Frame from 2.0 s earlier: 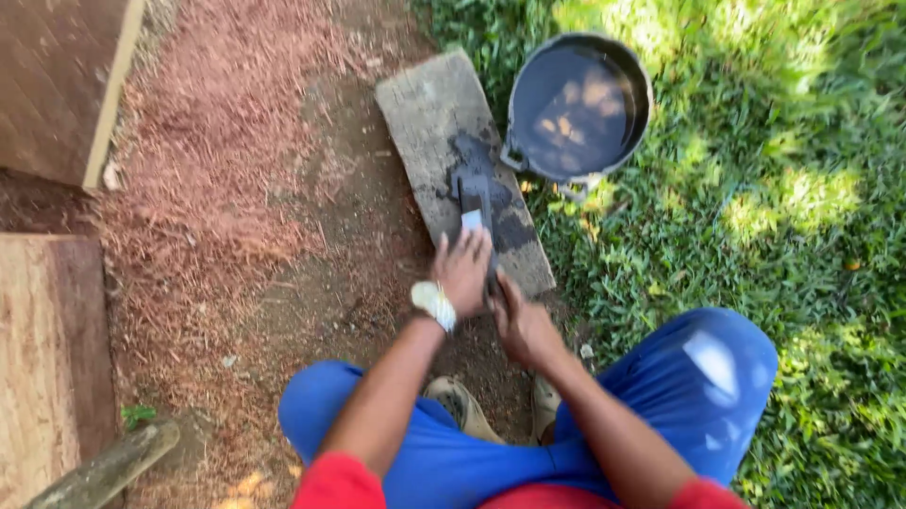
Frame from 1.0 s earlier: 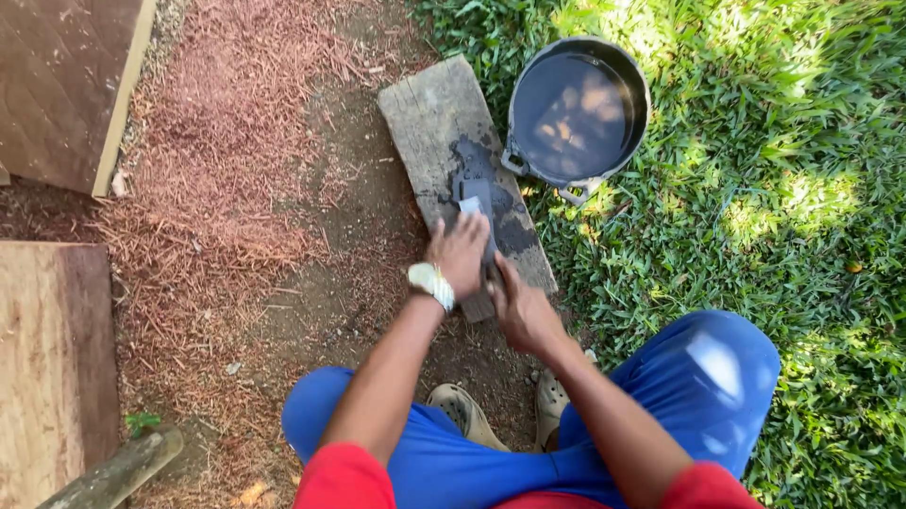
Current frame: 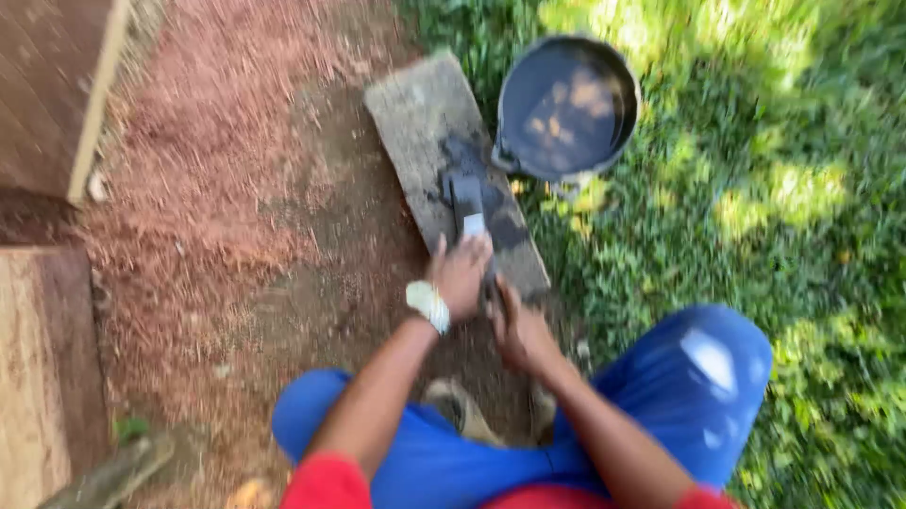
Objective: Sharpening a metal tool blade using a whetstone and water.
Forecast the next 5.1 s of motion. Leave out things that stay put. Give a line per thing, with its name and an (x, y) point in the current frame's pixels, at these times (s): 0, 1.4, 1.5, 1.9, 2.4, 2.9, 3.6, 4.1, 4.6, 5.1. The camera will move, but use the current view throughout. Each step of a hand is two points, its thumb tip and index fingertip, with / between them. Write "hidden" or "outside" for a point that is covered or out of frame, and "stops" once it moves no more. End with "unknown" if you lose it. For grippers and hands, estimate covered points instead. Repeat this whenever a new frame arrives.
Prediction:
wide metal chisel with wooden handle: (490, 279) (492, 263) (500, 291) (502, 296) (498, 261) (488, 240) (488, 257) (484, 249) (494, 276) (501, 289)
left hand: (481, 285)/(488, 229) (487, 274)/(490, 218) (486, 303)/(494, 246) (484, 305)/(496, 252) (486, 275)/(494, 218) (484, 258)/(488, 202) (475, 273)/(483, 219) (476, 264)/(480, 207) (484, 293)/(491, 231) (488, 306)/(497, 246)
right hand: (494, 308)/(504, 273) (496, 287)/(509, 253) (504, 316)/(515, 282) (506, 322)/(516, 285) (499, 285)/(512, 253) (490, 268)/(502, 237) (489, 287)/(501, 253) (486, 277)/(498, 245) (498, 305)/(509, 271) (503, 307)/(515, 270)

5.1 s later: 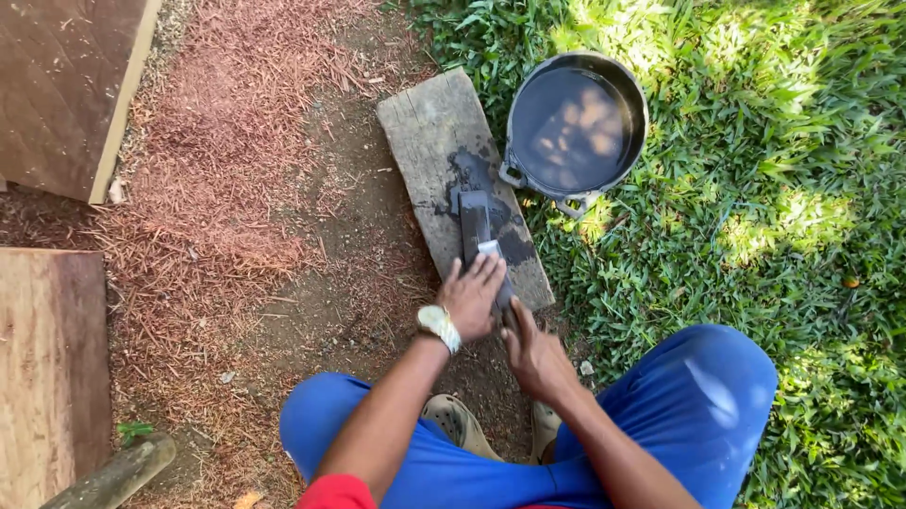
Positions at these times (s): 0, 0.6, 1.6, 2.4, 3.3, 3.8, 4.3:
wide metal chisel with wooden handle: (505, 301) (500, 257) (501, 278) (493, 271) (491, 266) (500, 292) (499, 282)
left hand: (491, 318)/(502, 259) (490, 276)/(494, 217) (492, 285)/(499, 230) (480, 285)/(489, 230) (484, 273)/(485, 223) (488, 303)/(496, 248) (481, 286)/(497, 235)
right hand: (507, 319)/(519, 282) (503, 290)/(515, 253) (504, 301)/(516, 265) (496, 300)/(508, 269) (493, 290)/(502, 264) (503, 322)/(514, 287) (503, 311)/(514, 277)

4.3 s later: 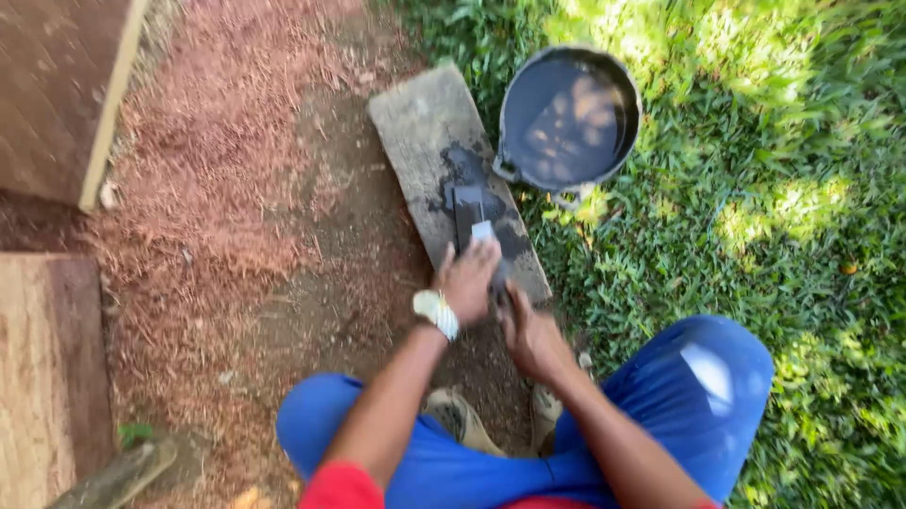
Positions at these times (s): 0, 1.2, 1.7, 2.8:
wide metal chisel with wooden handle: (500, 284) (513, 297) (495, 305) (515, 294)
left hand: (482, 288)/(497, 237) (462, 270)/(445, 248) (482, 287)/(471, 287) (473, 267)/(467, 251)
right hand: (504, 314)/(515, 279) (522, 321)/(511, 301) (500, 324)/(491, 309) (516, 303)/(512, 292)

